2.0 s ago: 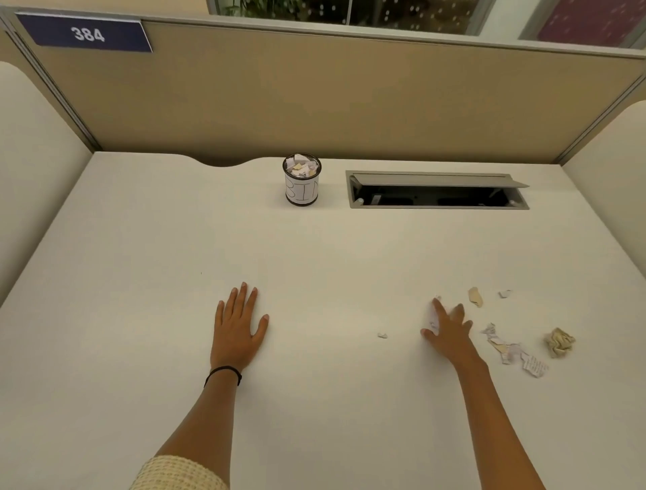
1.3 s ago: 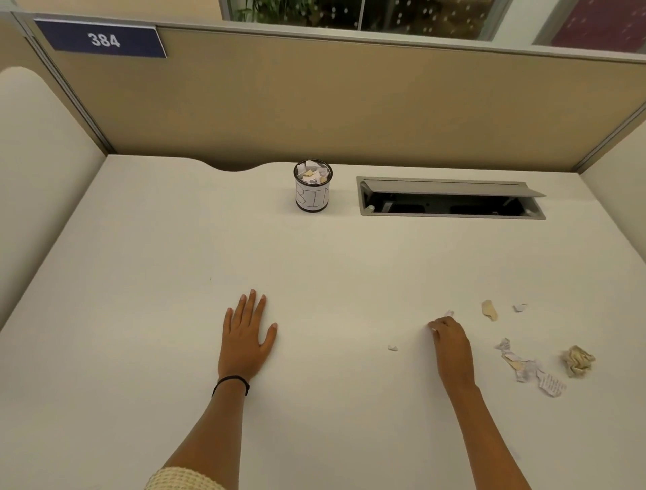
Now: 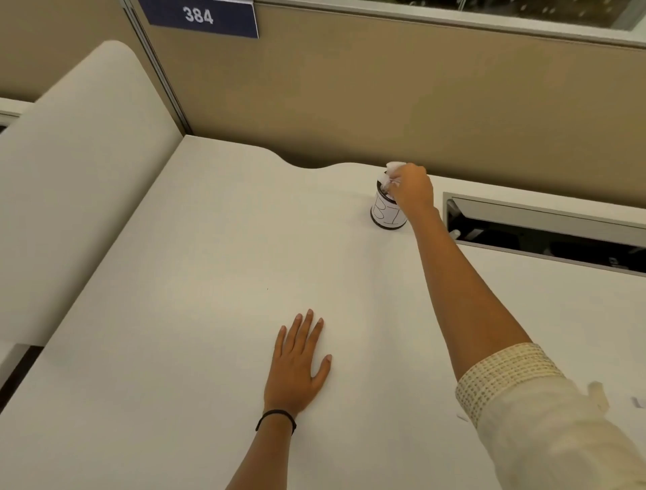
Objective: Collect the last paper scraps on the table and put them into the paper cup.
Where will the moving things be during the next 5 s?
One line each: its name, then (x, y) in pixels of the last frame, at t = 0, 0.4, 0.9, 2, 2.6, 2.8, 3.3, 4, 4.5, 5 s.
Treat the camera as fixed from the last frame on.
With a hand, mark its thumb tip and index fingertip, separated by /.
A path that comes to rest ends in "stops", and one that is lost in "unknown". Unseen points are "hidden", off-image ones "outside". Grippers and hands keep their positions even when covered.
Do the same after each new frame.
beige paper scrap: (599, 396) (599, 396) (599, 396) hidden (397, 382) (392, 353) (421, 191) (410, 186) hidden hidden
small white paper scrap: (638, 402) (638, 402) hidden (487, 390) hidden hidden hidden hidden hidden hidden
right hand: (394, 186)/(392, 182) (448, 253)/(443, 241) (584, 398)/(611, 384) (461, 416)/(476, 390) (403, 388)/(390, 391) (400, 357)/(388, 358) (422, 195)/(415, 190) (417, 186)/(406, 179) (503, 345)/(491, 328) outside

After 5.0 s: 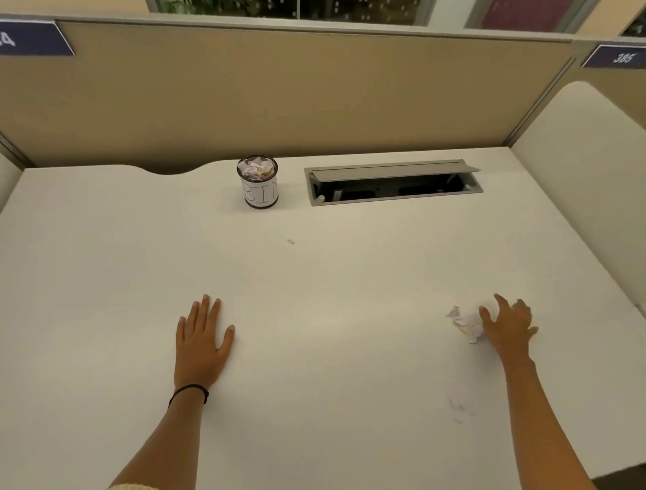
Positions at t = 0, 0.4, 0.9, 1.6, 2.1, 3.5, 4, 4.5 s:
crumpled beige paper ball: (506, 318) (499, 320) (446, 315) (332, 225) (254, 167) (254, 166) (259, 171) (259, 171)
white and beige paper scrap: (469, 327) (465, 325) (430, 321) (330, 267) stops
small triangular paper scrap: (453, 312) (453, 312) (419, 317) (449, 310) stops
right hand: (483, 310)/(497, 301) (472, 326)/(479, 312) (435, 326)/(431, 312) (322, 230)/(321, 226) (250, 165)/(249, 170) (261, 160)/(258, 175) (302, 250)/(294, 240) (368, 304)/(359, 287)

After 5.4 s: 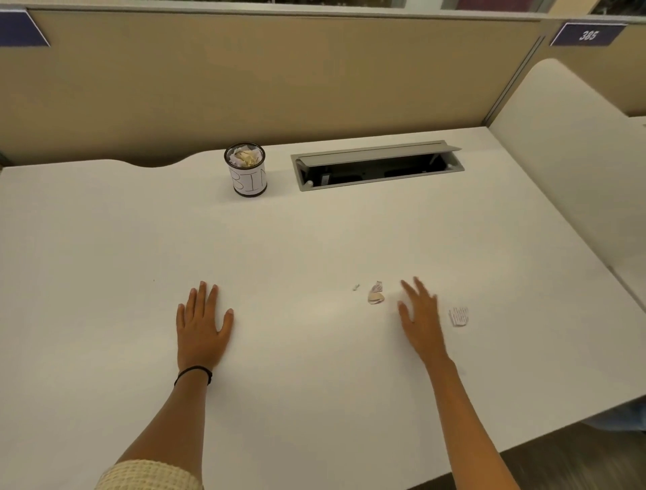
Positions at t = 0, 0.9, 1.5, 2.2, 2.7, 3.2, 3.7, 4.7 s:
printed white paper scrap: (459, 316) (459, 316) (459, 316) (368, 284) (349, 286) (326, 318) (361, 256) (249, 140)
white and beige paper scrap: (376, 297) (376, 297) (376, 297) (342, 285) (327, 285) (310, 316) (343, 243) (215, 120)
left hand: (229, 312)/(213, 286) (230, 312)/(213, 287) (229, 311)/(213, 286) (228, 310)/(213, 286) (227, 311)/(213, 287) (226, 310)/(213, 286) (225, 309)/(212, 286) (204, 273)/(196, 251)
right hand: (402, 301)/(404, 279) (432, 345)/(453, 327) (387, 329)/(417, 314) (348, 295)/(356, 270) (352, 304)/(342, 277) (322, 322)/(317, 309) (360, 261)/(353, 257) (244, 141)/(239, 140)

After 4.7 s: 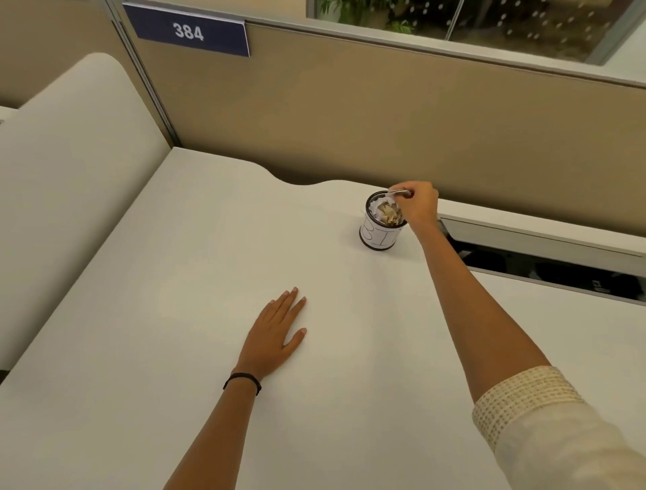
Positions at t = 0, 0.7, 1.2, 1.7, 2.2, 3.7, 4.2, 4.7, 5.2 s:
paper cup with black rim: (383, 222) (383, 222) (383, 222) (383, 222) (383, 222) (361, 221) stops
crumpled beige paper ball: (389, 212) (389, 212) (389, 212) (389, 212) (389, 212) (361, 215) (367, 218) stops
left hand: (302, 326)/(301, 295) (284, 319)/(283, 290) (284, 320)/(282, 289) (285, 321)/(283, 290) (286, 320)/(285, 290) (372, 237)/(350, 206) (359, 260)/(339, 232) (303, 324)/(300, 296) (301, 331)/(300, 302)
right hand: (397, 196)/(391, 192) (398, 200)/(399, 187) (325, 211)/(346, 198) (319, 239)/(342, 224) (381, 305)/(374, 291) (385, 230)/(371, 215) (397, 292)/(390, 273) (388, 310)/(379, 298) (382, 286)/(379, 282)

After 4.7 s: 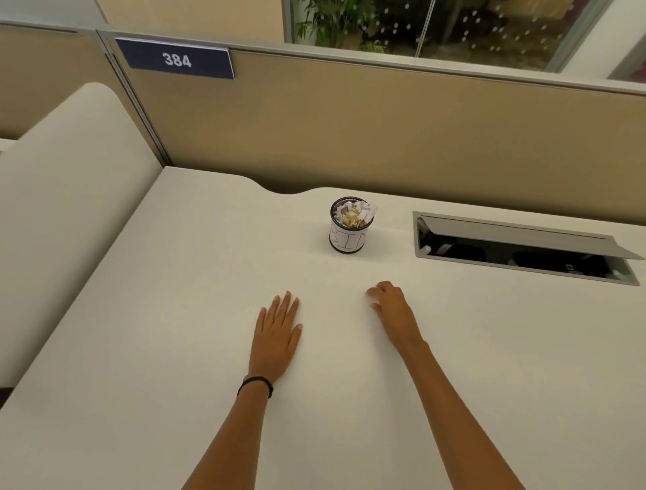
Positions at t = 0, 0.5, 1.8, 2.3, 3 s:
left hand: (298, 322)/(294, 296) (297, 328)/(295, 302) (297, 327)/(295, 303) (298, 339)/(298, 312) (300, 341)/(300, 314)
right hand: (378, 303)/(368, 292) (370, 280)/(367, 277) (375, 215)/(368, 212) (407, 280)/(400, 267) (377, 240)/(373, 238)

